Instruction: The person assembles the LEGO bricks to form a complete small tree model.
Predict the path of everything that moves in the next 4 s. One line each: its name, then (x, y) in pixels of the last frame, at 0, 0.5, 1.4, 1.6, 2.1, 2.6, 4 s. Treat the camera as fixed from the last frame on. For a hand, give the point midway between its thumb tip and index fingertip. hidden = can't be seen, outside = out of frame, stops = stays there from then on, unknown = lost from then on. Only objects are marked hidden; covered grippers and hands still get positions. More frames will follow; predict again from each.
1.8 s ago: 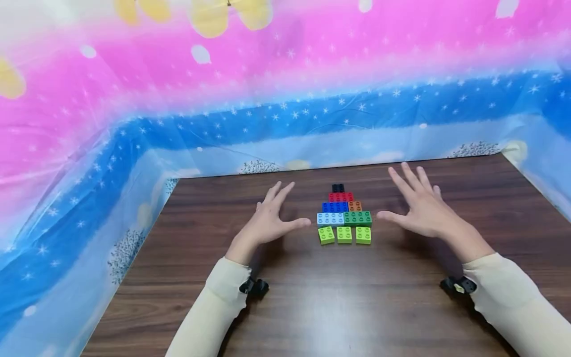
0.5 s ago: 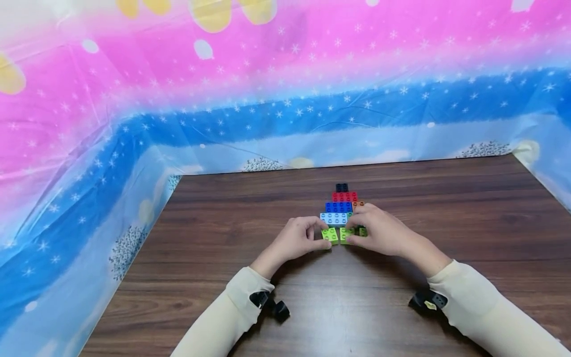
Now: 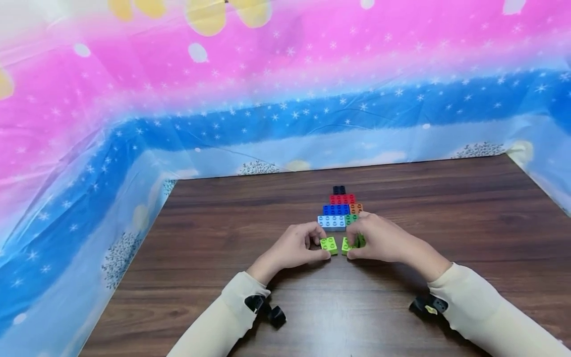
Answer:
lime green square brick: (347, 245) (347, 226) (340, 234) (340, 235) (340, 237) (339, 238) (339, 233)
left hand: (320, 245) (322, 238) (329, 234) (329, 235) (330, 237) (330, 238) (330, 233)
right hand: (341, 249) (341, 228) (334, 233) (334, 233) (333, 234) (331, 237) (352, 231)

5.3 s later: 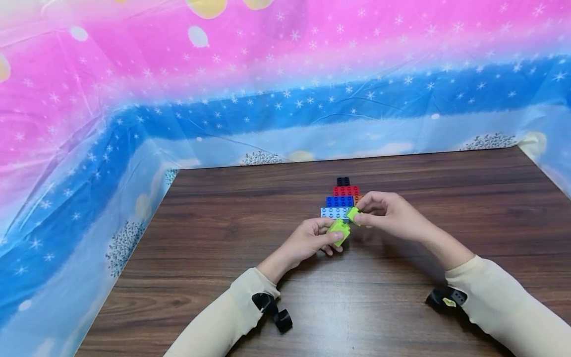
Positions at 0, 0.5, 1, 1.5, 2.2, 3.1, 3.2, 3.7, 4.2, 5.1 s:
lime green square brick: (354, 214) (348, 220) (347, 222) (345, 225) (345, 223) (338, 220) (339, 220) (339, 221) (338, 218) (338, 223)
light blue long brick: (334, 212) (334, 212) (334, 212) (334, 212) (334, 212) (334, 212) (329, 213) (332, 214) (338, 199) (332, 204)
right hand: (347, 215) (339, 218) (339, 221) (338, 223) (335, 223) (334, 221) (334, 223) (332, 222) (335, 198) (332, 207)

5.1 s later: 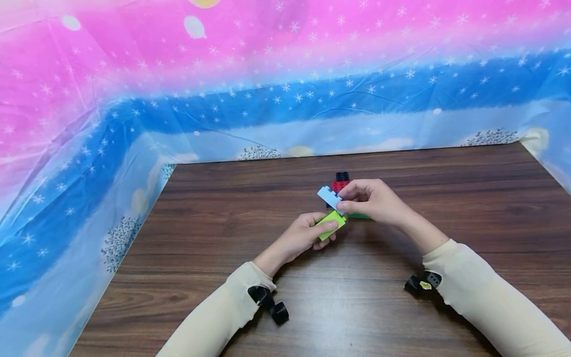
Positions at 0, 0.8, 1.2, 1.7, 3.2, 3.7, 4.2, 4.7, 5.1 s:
lime green square brick: (324, 233) (324, 236) (326, 234) (323, 233) (322, 235) (319, 235) (317, 240) (312, 241) (312, 241)
lime green square brick: (330, 225) (330, 228) (330, 224) (326, 224) (326, 227) (323, 227) (322, 233) stops
lime green square brick: (337, 219) (337, 221) (332, 215) (330, 215) (330, 219) (327, 218) (328, 226) stops
light blue long brick: (331, 199) (330, 202) (321, 200) (322, 198) (323, 201) (320, 201) stops
dark green long brick: (360, 215) (359, 211) (359, 210) (366, 223) (348, 218) (345, 220) (343, 224) (341, 225) (342, 229)
left hand: (330, 223) (329, 228) (329, 219) (326, 216) (327, 220) (325, 220) (327, 217) (322, 208) (322, 214)
right hand: (331, 203) (330, 207) (352, 208) (355, 225) (338, 215) (334, 217) (339, 194) (337, 207) (335, 215)

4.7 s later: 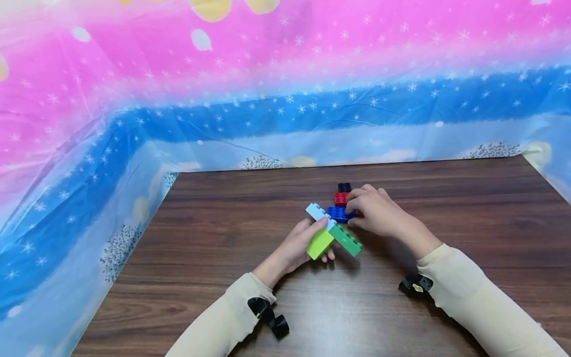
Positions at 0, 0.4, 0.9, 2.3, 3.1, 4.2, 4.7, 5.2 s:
dark blue long brick: (340, 213) (338, 219) (339, 214) (333, 213) (332, 216) (332, 216) (324, 212) (323, 211)
orange square brick: hidden hidden hidden hidden hidden hidden (361, 210) (361, 228)
right hand: (339, 219) (338, 226) (339, 222) (327, 211) (328, 216) (328, 217) (352, 211) (354, 230)

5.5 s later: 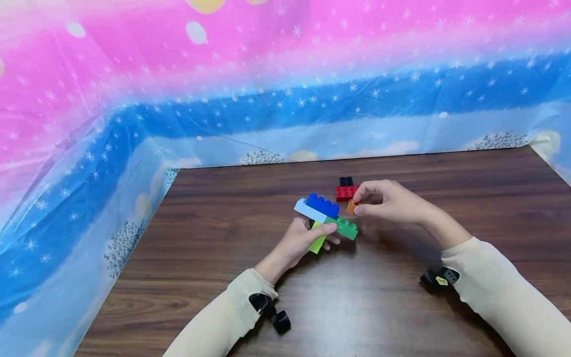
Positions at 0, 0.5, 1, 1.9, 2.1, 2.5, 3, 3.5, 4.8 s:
lime green square brick: (319, 226) (320, 226) (319, 228) (319, 229) (319, 229) (320, 228) (326, 238) stops
dark green long brick: (344, 228) (344, 229) (343, 232) (342, 234) (343, 235) (344, 234) (345, 240) stops
dark blue long brick: (323, 206) (323, 206) (325, 208) (324, 209) (325, 210) (325, 208) (330, 213) stops
orange square brick: (352, 208) (344, 214) (345, 219) (344, 222) (345, 223) (344, 221) (352, 229) stops
red long brick: (346, 192) (346, 192) (346, 192) (346, 192) (346, 192) (346, 192) (346, 192) (361, 216) (344, 210)
right hand: (346, 209) (340, 214) (339, 219) (339, 221) (339, 222) (341, 221) (343, 201) (350, 220) (335, 207)

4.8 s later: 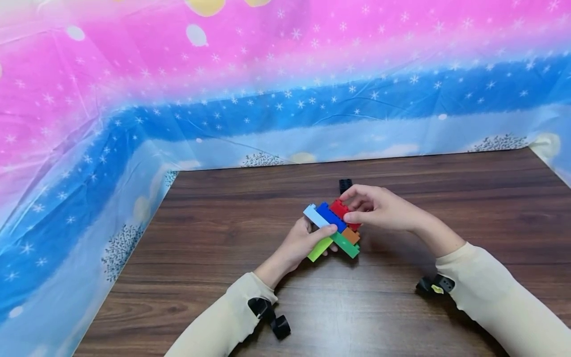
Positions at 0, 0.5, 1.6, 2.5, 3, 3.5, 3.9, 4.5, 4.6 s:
black square brick: (345, 185) (345, 185) (345, 185) (345, 185) (356, 203) (350, 199) (348, 204) stops
right hand: (335, 210) (336, 214) (335, 218) (339, 183) (342, 207) (342, 195) (339, 202) stops

